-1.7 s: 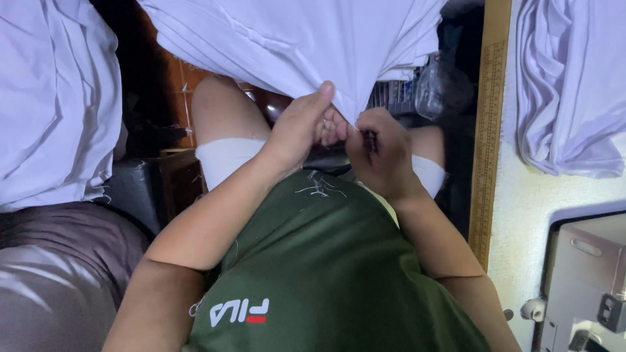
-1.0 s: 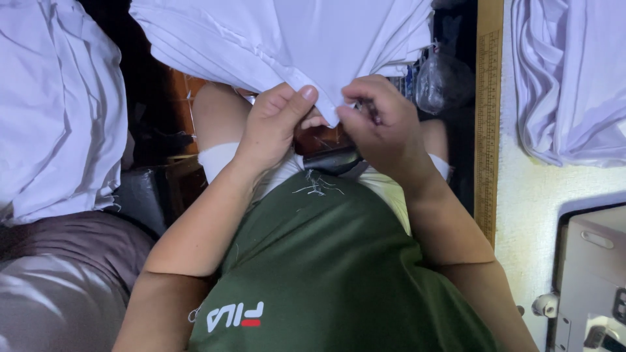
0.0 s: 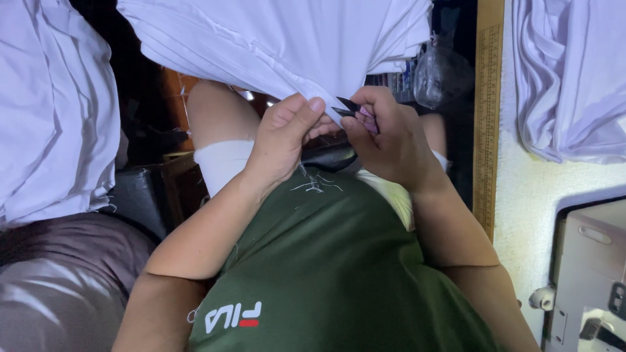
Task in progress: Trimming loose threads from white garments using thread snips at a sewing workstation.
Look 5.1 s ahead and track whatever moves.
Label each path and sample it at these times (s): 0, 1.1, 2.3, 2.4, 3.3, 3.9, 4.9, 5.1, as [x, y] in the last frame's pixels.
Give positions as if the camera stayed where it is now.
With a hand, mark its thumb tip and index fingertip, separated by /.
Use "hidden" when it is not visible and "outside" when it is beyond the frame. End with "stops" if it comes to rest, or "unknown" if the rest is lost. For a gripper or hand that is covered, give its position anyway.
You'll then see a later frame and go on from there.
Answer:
white garment: [291, 41] [284, 49] [283, 52] [281, 51] [273, 24] [277, 30] [276, 40] [273, 41]
purple and black thread snips: [358, 111] [353, 114] [347, 114] [356, 110] [349, 84] [349, 110] [339, 107] [333, 104]
left hand: [324, 97]/[331, 105] [321, 112]/[337, 118] [328, 124]/[335, 134] [324, 123]/[332, 134] [296, 81]/[304, 90] [311, 93]/[319, 104] [314, 107]/[325, 113] [318, 111]/[327, 114]
right hand: [350, 116]/[357, 103] [346, 111]/[351, 114] [344, 113]/[347, 117] [343, 119]/[348, 101] [345, 92]/[348, 79] [342, 112]/[346, 105] [334, 110]/[339, 106] [326, 107]/[332, 103]

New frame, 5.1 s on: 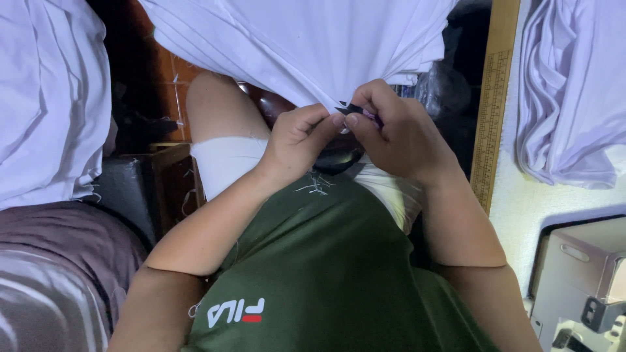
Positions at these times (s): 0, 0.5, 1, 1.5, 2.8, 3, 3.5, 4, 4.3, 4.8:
white garment: [305, 43] [303, 46] [303, 46] [303, 40] [315, 16] [316, 6] [311, 11] [303, 13] [301, 16] [299, 18]
purple and black thread snips: [359, 112] [356, 113] [349, 110] [346, 100] [363, 65] [370, 91] [352, 89] [347, 89] stops
left hand: [342, 117]/[351, 121] [338, 118]/[346, 124] [334, 122]/[342, 132] [335, 120]/[329, 136] [318, 72]/[322, 81] [318, 60]/[322, 73] [321, 74]/[321, 86] [319, 78]/[321, 91] [318, 80]/[321, 93] [318, 84]/[320, 97]
right hand: [353, 115]/[358, 110] [353, 119]/[354, 109] [345, 113]/[349, 115] [336, 111]/[339, 113] [346, 70]/[352, 58] [360, 98]/[363, 85] [345, 94]/[346, 84] [341, 91]/[342, 85] [345, 88]/[346, 82] [339, 93]/[341, 84]

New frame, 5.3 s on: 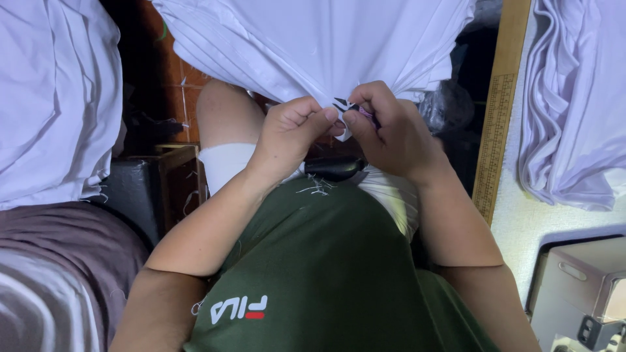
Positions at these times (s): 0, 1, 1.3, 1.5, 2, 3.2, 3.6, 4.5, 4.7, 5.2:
white garment: [317, 45] [311, 41] [309, 27] [313, 15] [319, 16] [301, 30] [301, 28] [304, 18] [308, 19] [314, 23]
purple and black thread snips: [354, 108] [349, 95] [347, 67] [365, 43] [352, 98] [342, 96] [338, 88] [338, 85] [337, 81] [344, 82]
left hand: [335, 111]/[339, 123] [331, 110]/[332, 120] [308, 70]/[309, 88] [305, 62]/[312, 73] [314, 75]/[316, 86] [308, 88]/[310, 103] [311, 88]/[315, 104] [311, 85]/[315, 103] [319, 85]/[325, 103] [326, 83]/[330, 91]
right hand: [349, 113]/[354, 105] [334, 95]/[337, 98] [332, 72]/[334, 88] [352, 45]/[352, 47] [348, 106]/[351, 91] [335, 100]/[338, 87] [330, 91]/[335, 88] [333, 92]/[338, 85] [331, 86]/[336, 82] [336, 87]/[340, 83]

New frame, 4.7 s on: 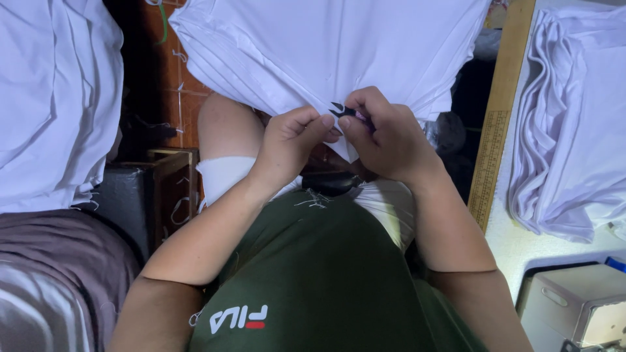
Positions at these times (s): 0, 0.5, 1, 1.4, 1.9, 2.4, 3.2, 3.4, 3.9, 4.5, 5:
white garment: [329, 55] [334, 59] [332, 58] [333, 62] [331, 66] [329, 66] [326, 66] [326, 68] [325, 63] [322, 58] [323, 54]
purple and black thread snips: [352, 113] [358, 114] [359, 109] [357, 111] [358, 113] [359, 111] [352, 111] [349, 109] [341, 94] [356, 110] [345, 101]
left hand: [335, 116]/[339, 133] [341, 114]/[345, 123] [325, 104]/[333, 112] [329, 109]/[339, 118] [330, 112]/[338, 124] [331, 112]/[339, 124] [330, 115]/[332, 134] [328, 115]/[330, 134] [328, 112]/[330, 129] [314, 91]/[319, 110] [316, 95]/[322, 112]
right hand: [345, 118]/[351, 114] [350, 119]/[353, 114] [349, 115]/[354, 110] [347, 109]/[351, 108] [349, 115]/[354, 113] [350, 112]/[355, 112] [348, 119]/[352, 112] [344, 116]/[350, 112] [330, 99]/[335, 102] [350, 117]/[350, 106] [340, 108]/[341, 95]

